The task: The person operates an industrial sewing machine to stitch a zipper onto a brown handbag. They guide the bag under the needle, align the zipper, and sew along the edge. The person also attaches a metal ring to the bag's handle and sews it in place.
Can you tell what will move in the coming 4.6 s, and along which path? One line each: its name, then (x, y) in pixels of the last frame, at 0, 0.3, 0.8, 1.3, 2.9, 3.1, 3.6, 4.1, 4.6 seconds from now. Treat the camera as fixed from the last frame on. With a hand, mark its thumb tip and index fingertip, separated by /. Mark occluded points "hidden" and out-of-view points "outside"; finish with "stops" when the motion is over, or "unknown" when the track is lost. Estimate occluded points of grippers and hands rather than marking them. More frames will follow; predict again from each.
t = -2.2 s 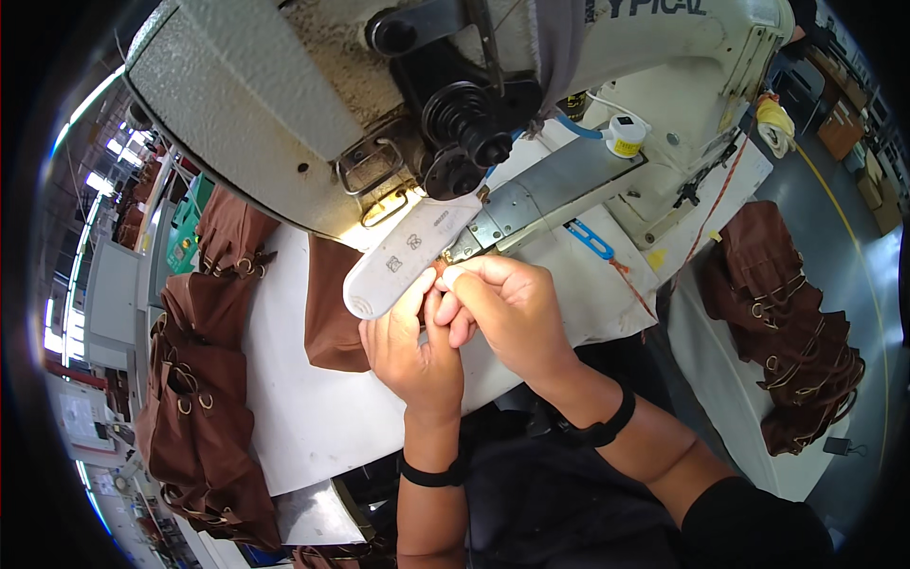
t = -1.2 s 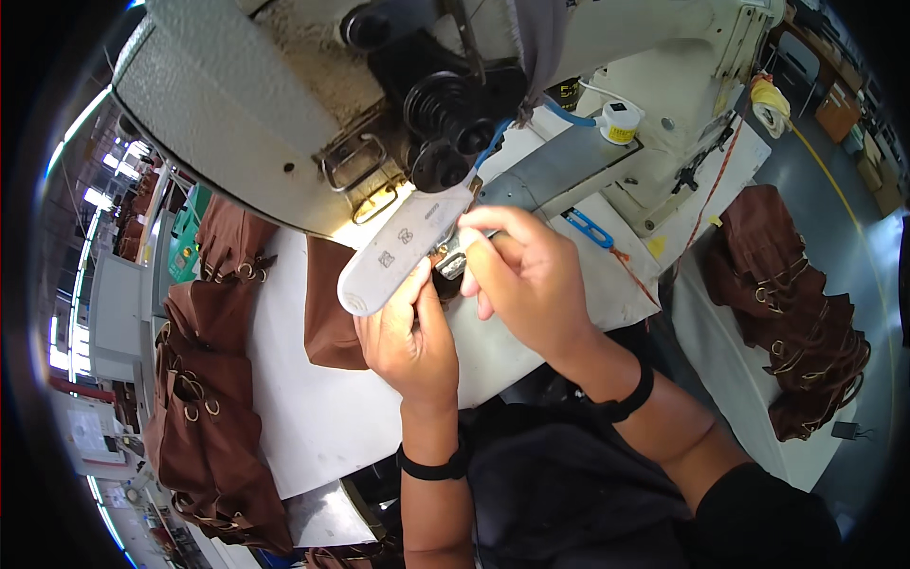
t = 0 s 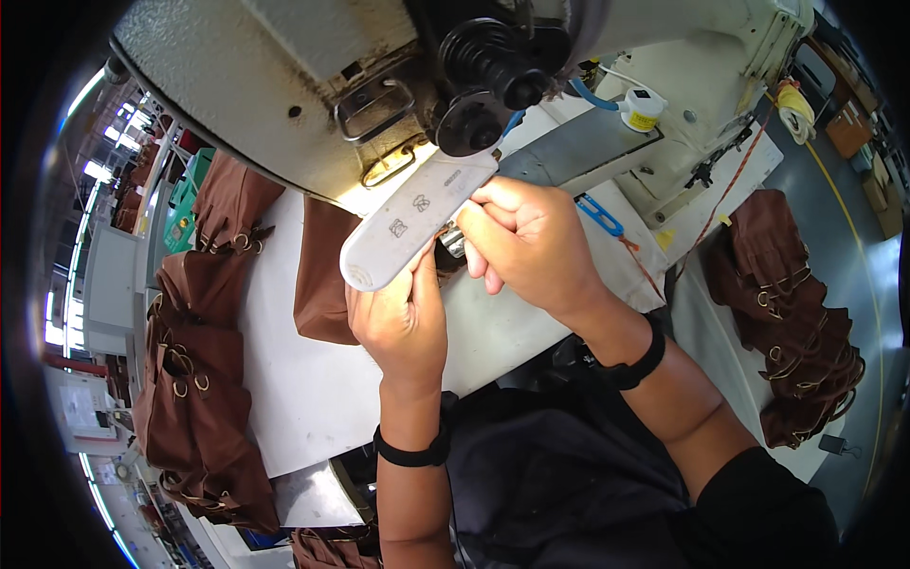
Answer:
brown leather handbag: (330, 273) (327, 272) (328, 267) (325, 270) (447, 377) (454, 375) (457, 370) (469, 370) (466, 364)
left hand: (419, 246)/(422, 233) (419, 247)/(421, 233) (419, 247)/(422, 234) (418, 242)/(418, 229) (406, 238)/(408, 230) (414, 232)/(419, 223) (409, 241)/(418, 223) (451, 266)/(441, 236) (442, 263)/(440, 172)
right hand: (455, 204)/(456, 230) (455, 202)/(458, 226) (454, 203)/(456, 225) (454, 204)/(453, 222) (461, 273)/(449, 273) (466, 263)/(454, 268) (476, 257)/(482, 272) (486, 235)/(494, 230) (482, 216)/(488, 213)

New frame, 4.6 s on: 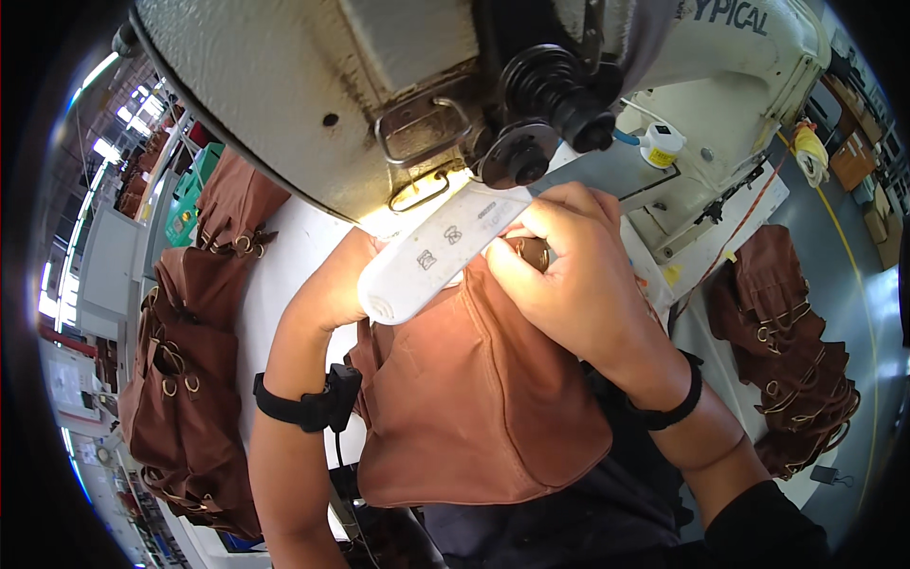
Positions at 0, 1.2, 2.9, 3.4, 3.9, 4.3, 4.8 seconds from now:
brown leather handbag: (472, 391) (471, 387) (474, 376) (419, 356) (398, 303) (377, 306) (386, 309)
left hand: (454, 286)/(458, 193) (471, 284)/(461, 229) (452, 282)/(446, 218) (385, 250)/(369, 211) (344, 362)/(349, 319) (430, 323)/(431, 276) (455, 327)/(448, 288)
right hand: (500, 242)/(506, 240) (540, 270)/(546, 280) (490, 259)/(485, 251) (474, 316)/(493, 273) (453, 324)/(464, 309) (458, 322)/(466, 319) (490, 282)/(477, 315)

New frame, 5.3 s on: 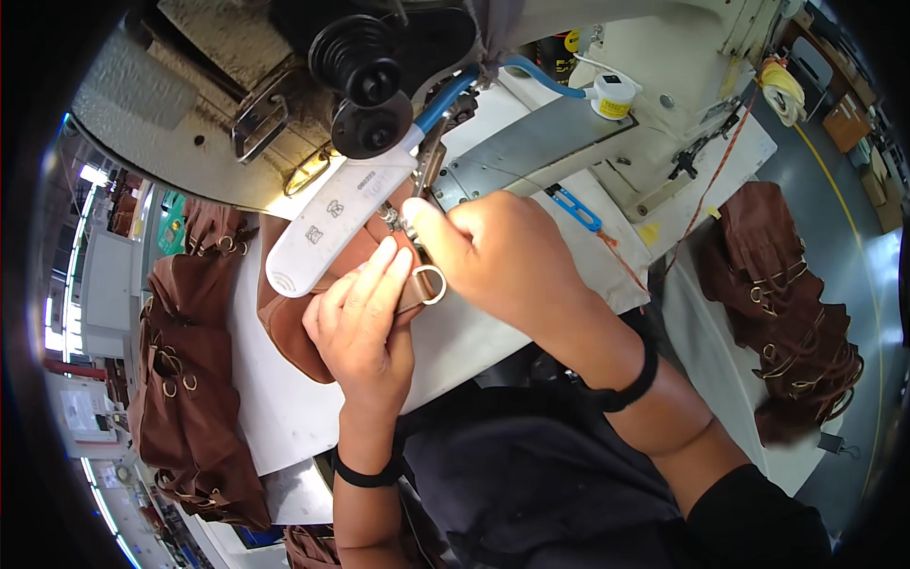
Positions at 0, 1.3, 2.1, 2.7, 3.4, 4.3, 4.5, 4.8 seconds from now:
brown leather handbag: (327, 292) (349, 308) (350, 308) (330, 288) (339, 289) (327, 301) (321, 305) (315, 305)
left hand: (402, 297)/(403, 255) (431, 327)/(400, 265) (406, 314)/(391, 250) (437, 287)/(420, 249) (420, 290)/(404, 289) (395, 273)/(390, 273) (394, 265)/(385, 259) (388, 256)/(384, 257)
right hand: (409, 211)/(477, 268) (428, 297)/(412, 256) (422, 288)/(409, 256) (456, 295)/(438, 261) (443, 285)/(411, 271) (428, 266)/(411, 267) (425, 258)/(410, 255) (430, 252)/(426, 249)

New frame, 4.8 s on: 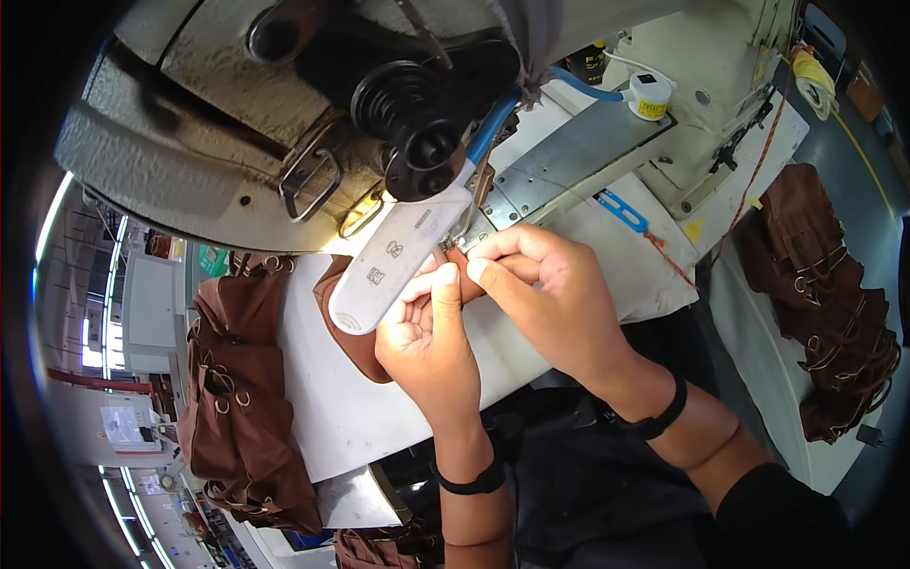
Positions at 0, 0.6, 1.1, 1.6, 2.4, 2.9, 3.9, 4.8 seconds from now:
brown leather handbag: (373, 324) (396, 290) (389, 308) (365, 297) (452, 376) (465, 355) (467, 354) (459, 353)
left hand: (443, 273)/(438, 273) (416, 283)/(406, 274) (314, 306)/(299, 270) (275, 297)/(267, 254) (413, 389)/(378, 325) (488, 343)/(414, 275) (486, 336)/(434, 268) (541, 395)/(459, 292)
right hand: (485, 267)/(479, 264) (487, 266)/(479, 261) (488, 274)/(486, 269) (460, 303)/(453, 272) (464, 333)/(454, 337) (475, 303)/(472, 301) (478, 289)/(477, 286) (493, 299)/(476, 301)

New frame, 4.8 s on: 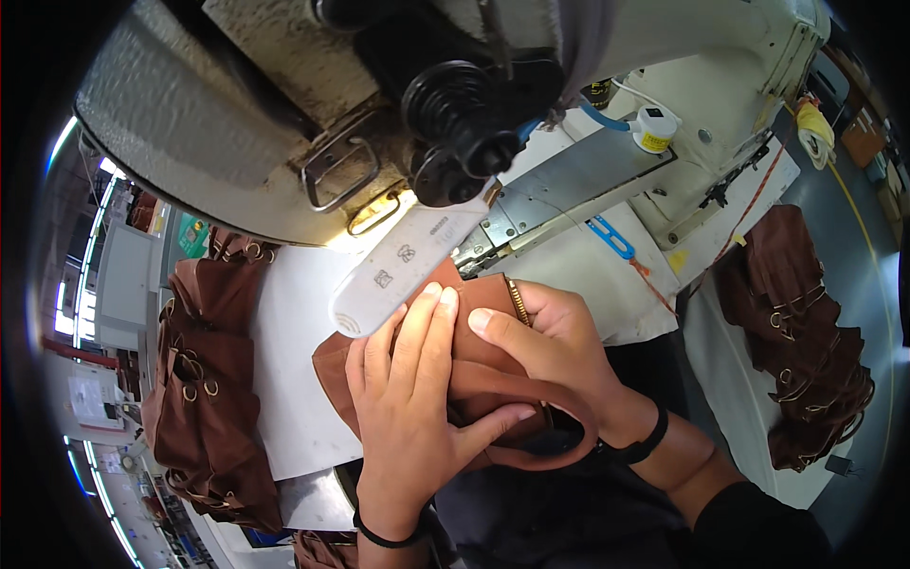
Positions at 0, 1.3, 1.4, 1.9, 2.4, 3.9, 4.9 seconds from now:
brown leather handbag: (441, 363) (409, 351) (405, 350) (395, 353) (398, 349) (384, 348) (397, 281)
left hand: (518, 410)/(447, 302) (493, 363)/(456, 278) (467, 361)/(451, 281) (454, 370)/(450, 277) (457, 373)/(452, 279) (461, 348)/(445, 269) (378, 296)/(406, 249)
right hand: (480, 312)/(462, 312) (482, 260)/(484, 291) (495, 261)/(506, 282) (493, 224)/(457, 232) (479, 253)/(494, 243) (476, 231)/(489, 222) (494, 195)/(491, 191)

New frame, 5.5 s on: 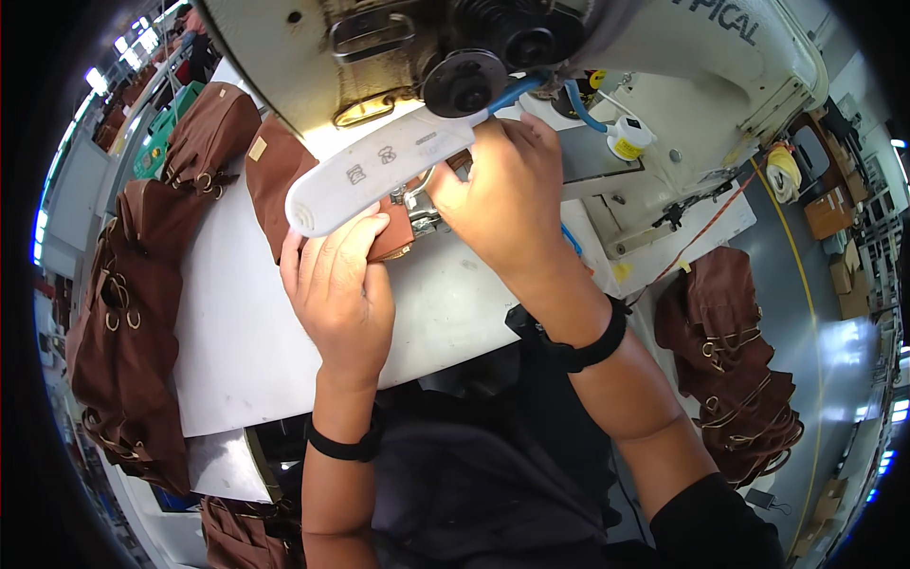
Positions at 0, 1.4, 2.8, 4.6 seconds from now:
brown leather handbag: (306, 192) (297, 166) (343, 190) (380, 173)
left hand: (358, 255)/(377, 219) (377, 244)/(399, 216) (358, 249)/(400, 220) (379, 242)/(380, 222)
right hand: (429, 151)/(457, 145) (812, 34)/(803, 34) (822, 85)/(818, 90) (818, 51)/(801, 46)

